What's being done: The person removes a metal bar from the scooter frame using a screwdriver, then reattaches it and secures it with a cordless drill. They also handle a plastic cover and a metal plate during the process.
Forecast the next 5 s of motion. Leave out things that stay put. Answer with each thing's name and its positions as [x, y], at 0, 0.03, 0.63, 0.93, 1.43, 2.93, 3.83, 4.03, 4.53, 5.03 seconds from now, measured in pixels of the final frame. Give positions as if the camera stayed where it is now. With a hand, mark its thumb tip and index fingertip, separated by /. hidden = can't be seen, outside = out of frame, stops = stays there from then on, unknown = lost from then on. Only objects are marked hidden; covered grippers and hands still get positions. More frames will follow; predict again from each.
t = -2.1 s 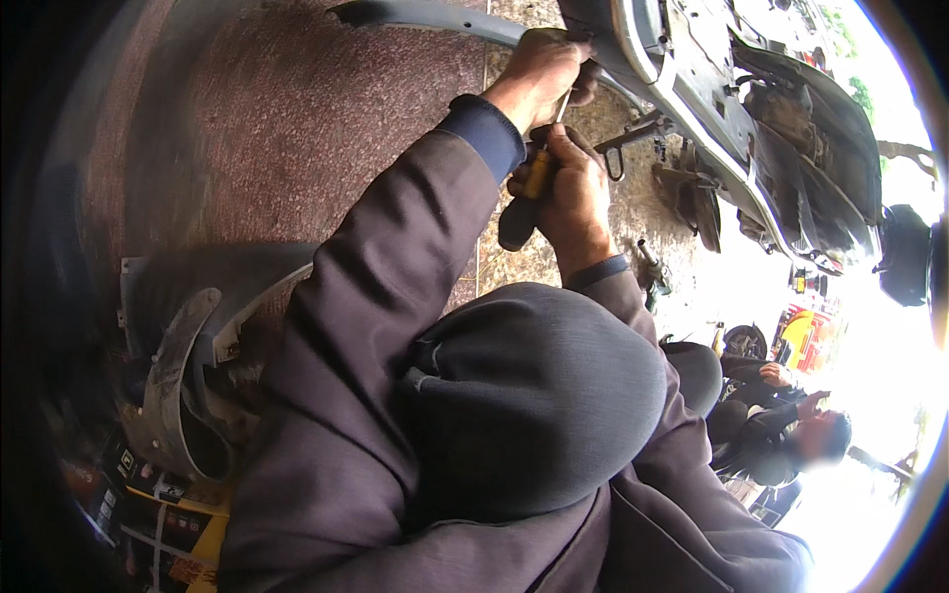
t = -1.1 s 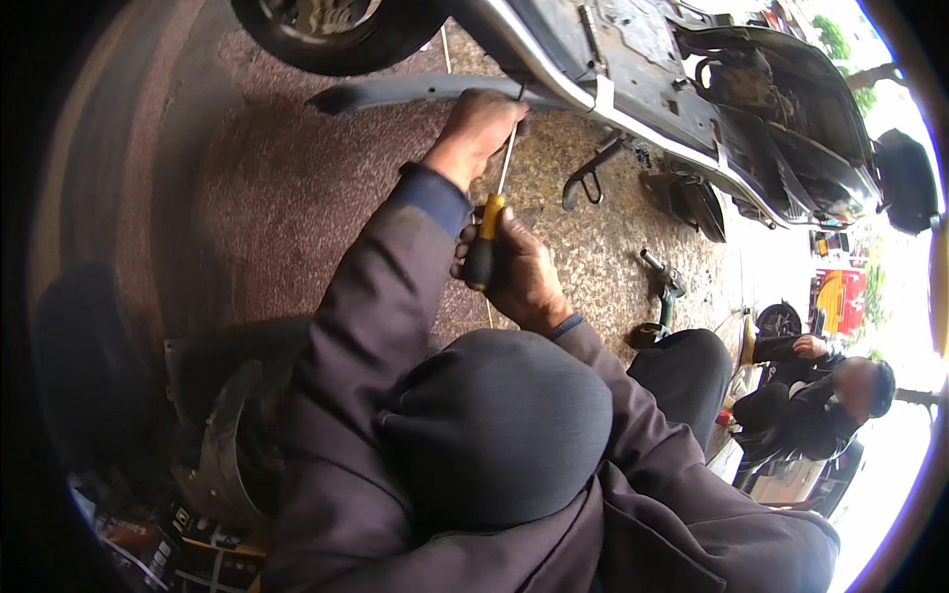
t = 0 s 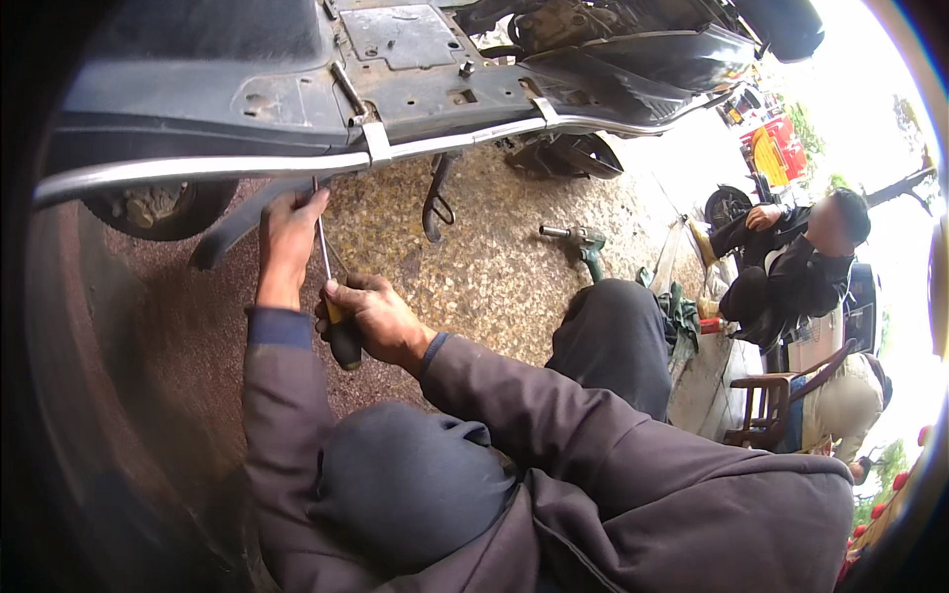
yellow and black screwdriver: [331, 286] [329, 283] [318, 281] [312, 287] [302, 287] [338, 281] [319, 290] [325, 285] [320, 284] [327, 287]
left hand: [319, 195]/[317, 205] [316, 200]/[314, 209] [309, 327]/[323, 333] [323, 325]/[312, 326] [297, 322]/[319, 320] [300, 171]/[309, 169] [290, 177]/[292, 173] [292, 172]/[296, 171] [296, 167]/[298, 167] [316, 172]/[314, 173]
right hand: [329, 285]/[321, 298] [329, 281]/[319, 296] [309, 295]/[316, 301] [344, 303]/[342, 299] [430, 324]/[427, 315] [352, 307]/[358, 308] [331, 287]/[312, 327] [333, 277]/[323, 315] [331, 277]/[314, 317] [318, 288]/[324, 307]

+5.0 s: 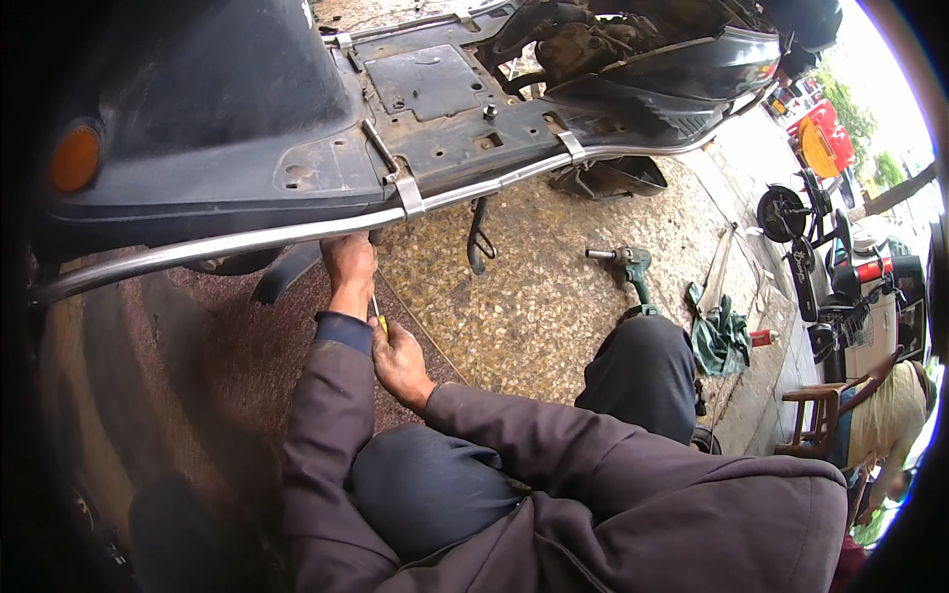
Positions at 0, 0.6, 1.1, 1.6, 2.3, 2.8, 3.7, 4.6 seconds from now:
left hand: [363, 217]/[362, 218] [366, 225]/[363, 228] [361, 230]/[365, 232] [351, 266]/[367, 272] [378, 343]/[395, 342] [395, 336]/[388, 343] [379, 333]/[379, 334] [384, 329]/[393, 333]
right hand: [372, 322]/[379, 337] [372, 320]/[369, 345] [380, 320]/[372, 354] [377, 309]/[366, 339] [429, 220]/[436, 195] [431, 204]/[437, 192] [431, 210]/[433, 193] [436, 205]/[442, 183]

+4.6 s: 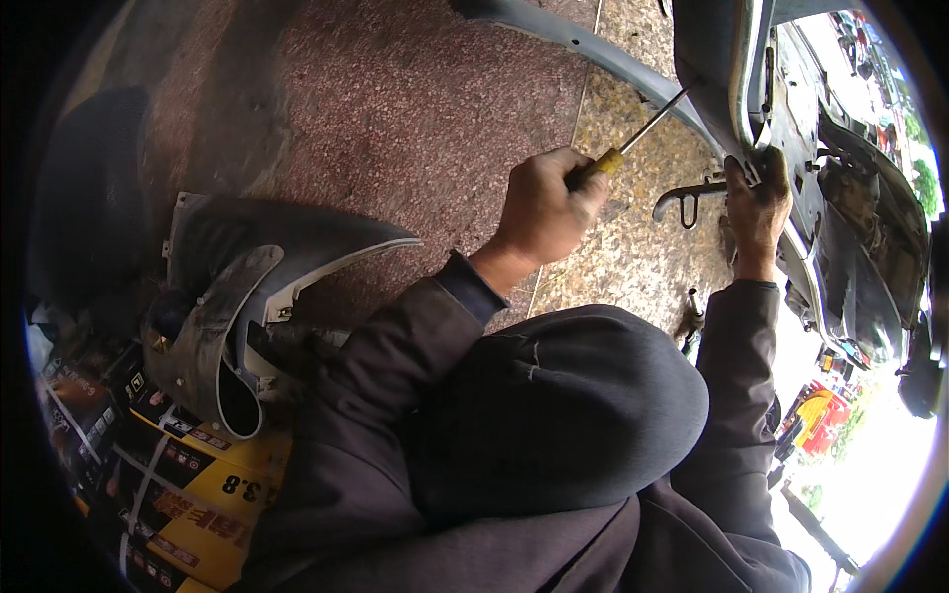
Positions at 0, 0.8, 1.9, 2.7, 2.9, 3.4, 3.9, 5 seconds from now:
yellow and black screwdriver: [614, 157] [610, 161] [684, 275] [720, 331] [718, 325] [705, 337] [651, 371] [651, 408]
left hand: [602, 180]/[597, 191] [602, 186]/[589, 188] [737, 201]/[726, 189] [764, 139]/[759, 127] [755, 134]/[751, 116] [744, 139]/[744, 117] [738, 104]/[734, 83] outside
right hand: [732, 159]/[752, 155] [730, 164]/[750, 152] [684, 294]/[684, 284] [719, 343]/[716, 340] [719, 334]/[718, 332] [697, 334]/[704, 334] [646, 376]/[644, 369] [647, 413]/[643, 410]

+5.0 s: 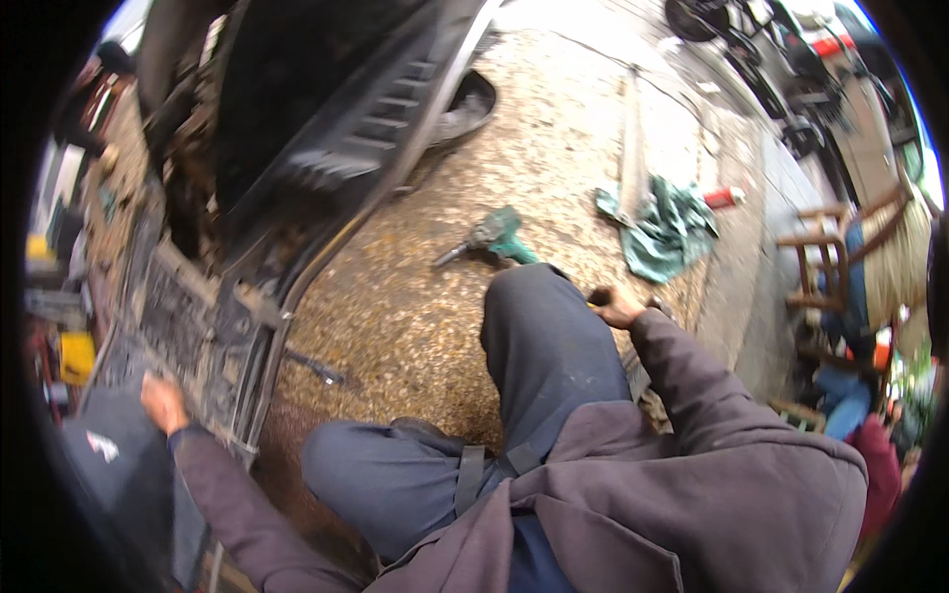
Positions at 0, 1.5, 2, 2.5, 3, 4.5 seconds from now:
yellow and black screwdriver: [589, 296] [754, 401] [819, 203] [761, 25] outside outside
left hand: [162, 375]/[151, 375] [95, 341]/[95, 335] outside unknown
right hand: [587, 312]/[589, 304] [803, 414]/[796, 415] [866, 193]/[859, 203] [784, 3]/[784, 13] unknown

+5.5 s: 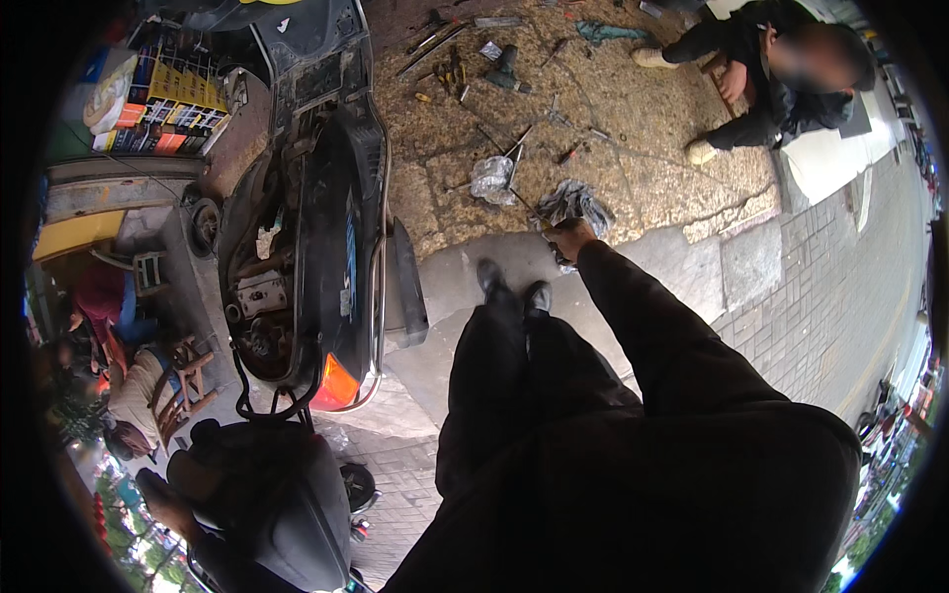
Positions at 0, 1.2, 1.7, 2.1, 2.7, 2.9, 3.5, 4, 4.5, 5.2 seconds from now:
yellow and black screwdriver: [546, 227] [533, 119] [533, 119] [533, 119] [533, 119] [533, 119] [533, 119] hidden hidden hidden
metal T-handle socket wrench: [492, 139] [492, 139] [503, 135] [494, 113] [556, 80] [576, 80] [518, 15] outside [333, 29] [330, 59]
left hand: [150, 472]/[142, 466] [472, 195]/[469, 202] [498, 185]/[495, 187] [477, 152]/[477, 155] [255, 64]/[257, 64] [197, 32]/[197, 32] outside outside [321, 96]/[323, 94] [321, 112]/[321, 111]
right hand: [544, 233]/[549, 242] [548, 137]/[554, 130] [519, 150]/[521, 144] [517, 124]/[521, 121] [577, 83]/[587, 90] [596, 80]/[605, 90] [541, 6]/[553, 16] outside outside [334, 15]/[341, 23]

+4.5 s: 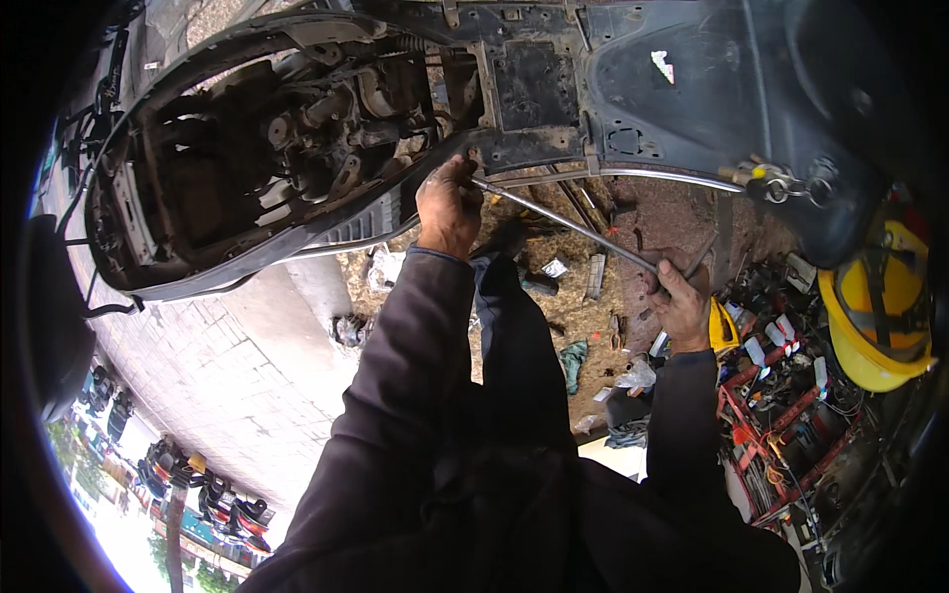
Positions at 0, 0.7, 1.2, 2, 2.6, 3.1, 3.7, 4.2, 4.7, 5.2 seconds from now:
metal T-handle socket wrench: [571, 224] [543, 141] [539, 112] [514, 84] [503, 73] [500, 72] [487, 62] [471, 59] [470, 58] [477, 69]
left hand: [455, 157]/[458, 160] [455, 115]/[455, 117] [453, 103]/[458, 102] [441, 97]/[451, 99] [439, 95]/[449, 98] [431, 108]/[440, 104] [437, 95]/[439, 100] stops
right hand: [665, 261]/[648, 256] [635, 173]/[617, 173] [610, 130]/[601, 138] [581, 86]/[576, 91] [560, 59]/[557, 63] [555, 52]/[552, 55] [529, 37]/[527, 40] [508, 25]/[510, 29] [504, 27]/[504, 32] [517, 40]/[513, 47]

